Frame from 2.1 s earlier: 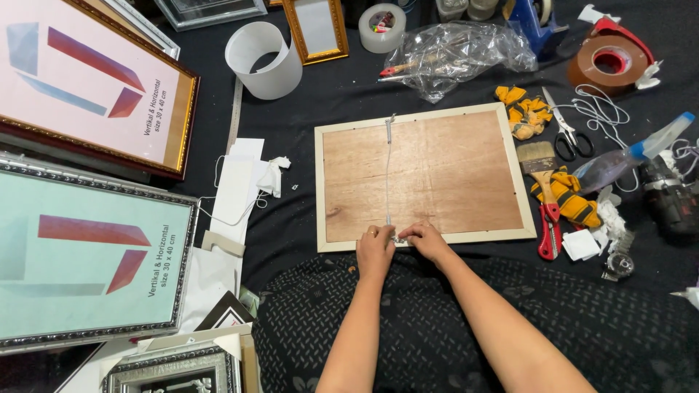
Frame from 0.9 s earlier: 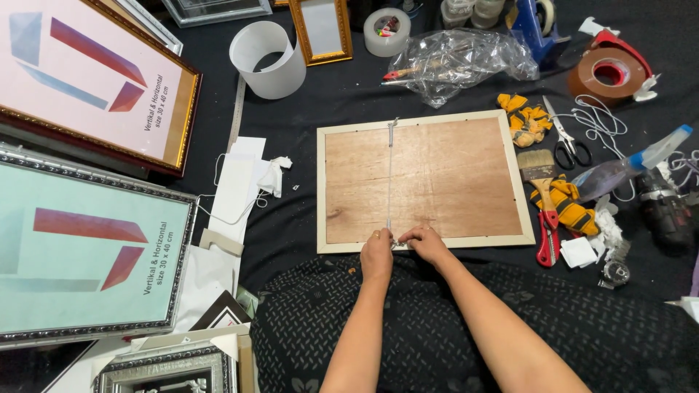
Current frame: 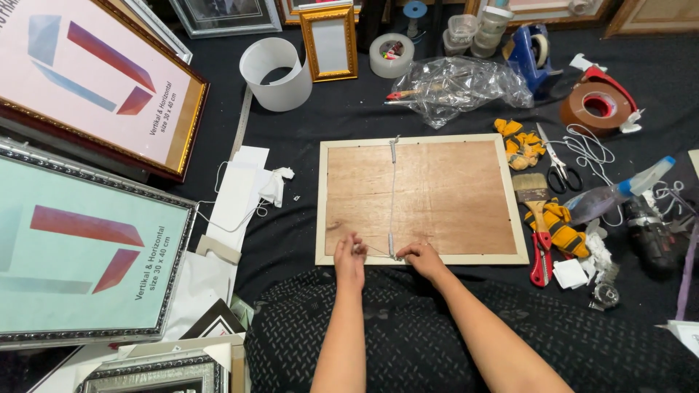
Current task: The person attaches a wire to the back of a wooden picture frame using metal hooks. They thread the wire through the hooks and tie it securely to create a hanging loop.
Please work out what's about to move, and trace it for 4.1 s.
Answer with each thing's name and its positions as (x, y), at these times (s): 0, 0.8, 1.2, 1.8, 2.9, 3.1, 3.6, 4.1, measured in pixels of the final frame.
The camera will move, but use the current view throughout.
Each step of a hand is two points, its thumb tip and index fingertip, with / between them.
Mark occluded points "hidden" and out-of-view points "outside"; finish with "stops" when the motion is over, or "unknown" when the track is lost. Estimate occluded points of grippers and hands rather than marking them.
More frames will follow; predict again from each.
left hand: (349, 236)/(353, 233) (407, 258)/(391, 255) (399, 253)/(395, 250) (391, 253)/(392, 249) (398, 250)/(386, 250) (399, 252)/(391, 251) (392, 246)/(392, 247) (399, 240)/(392, 243)

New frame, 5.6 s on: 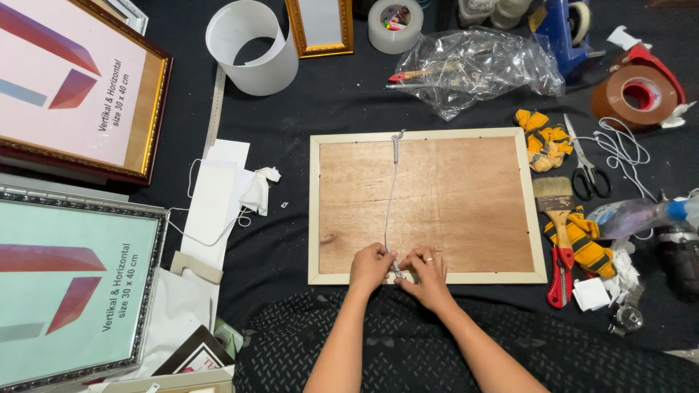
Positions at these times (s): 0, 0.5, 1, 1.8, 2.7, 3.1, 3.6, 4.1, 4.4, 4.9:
gray hanging cord: (388, 212) (390, 212) (406, 214) (393, 217) (398, 201) stops
left hand: (394, 256)/(391, 259) (397, 255)/(391, 257) (379, 258)/(386, 251) (404, 275)/(389, 275) (393, 250)/(394, 249) (383, 250)/(386, 243) (402, 268)/(396, 251) (397, 257)/(392, 245) (384, 251)/(386, 239) (361, 237)/(338, 216)
right hand: (395, 279)/(401, 269) (417, 251)/(410, 256) (426, 243)/(403, 257) (412, 276)/(400, 261) (403, 257)/(401, 248) (400, 259)/(399, 246) (412, 259)/(400, 246) (410, 259)/(399, 245) (410, 260)/(399, 244) (404, 259)/(398, 249)

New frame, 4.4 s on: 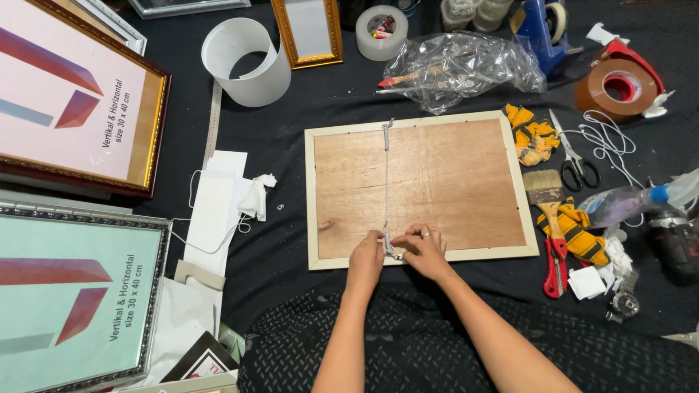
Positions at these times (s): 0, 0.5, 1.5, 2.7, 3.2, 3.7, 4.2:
left hand: (379, 250)/(381, 239) (356, 237)/(333, 218) (392, 253)/(386, 241) (395, 247)/(394, 246) (382, 240)/(383, 240) (387, 241)/(383, 224) (388, 238)/(378, 220)
right hand: (405, 258)/(394, 243) (399, 257)/(393, 248) (399, 255)/(395, 244) (408, 226)/(401, 228) (401, 249)/(396, 241) (392, 249)/(392, 241) (393, 248)/(397, 242)

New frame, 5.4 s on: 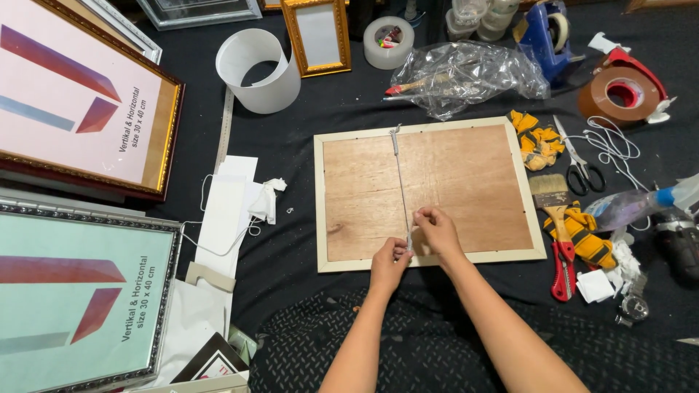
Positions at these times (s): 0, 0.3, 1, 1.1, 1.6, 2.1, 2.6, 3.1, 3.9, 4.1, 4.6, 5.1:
right hand: (414, 215)/(412, 213) (411, 224)/(406, 218) (406, 241)/(402, 232) (405, 242)/(402, 234) (407, 238)/(408, 237) (409, 215)/(409, 212) (413, 238)/(411, 235) (401, 247)/(401, 237) (410, 238)/(408, 238) (419, 234)/(416, 233) (409, 218)/(409, 214) (417, 240)/(413, 238)

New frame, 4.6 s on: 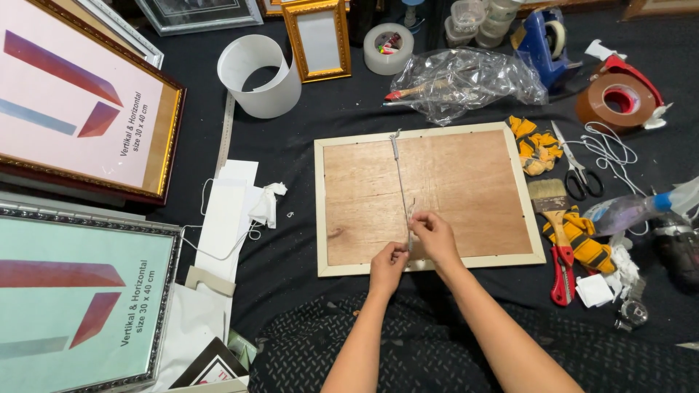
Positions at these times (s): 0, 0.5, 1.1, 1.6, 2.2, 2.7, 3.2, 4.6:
right hand: (409, 221)/(410, 217) (418, 242)/(413, 241) (405, 251)/(403, 239) (408, 242)/(406, 241) (407, 226)/(407, 219) (415, 242)/(409, 235) (408, 244)/(405, 232) (402, 220)/(393, 209)

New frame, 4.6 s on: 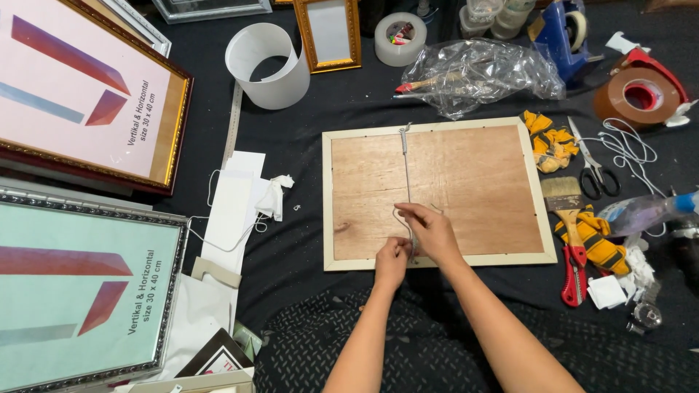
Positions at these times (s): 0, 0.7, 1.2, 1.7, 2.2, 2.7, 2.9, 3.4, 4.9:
right hand: (408, 217)/(399, 205) (412, 241)/(409, 232) (416, 236)/(415, 225) (450, 213)/(449, 205) (417, 217)/(406, 204) (413, 239)/(409, 230) (413, 239)/(409, 232) (423, 229)/(420, 231) (410, 240)/(401, 233)

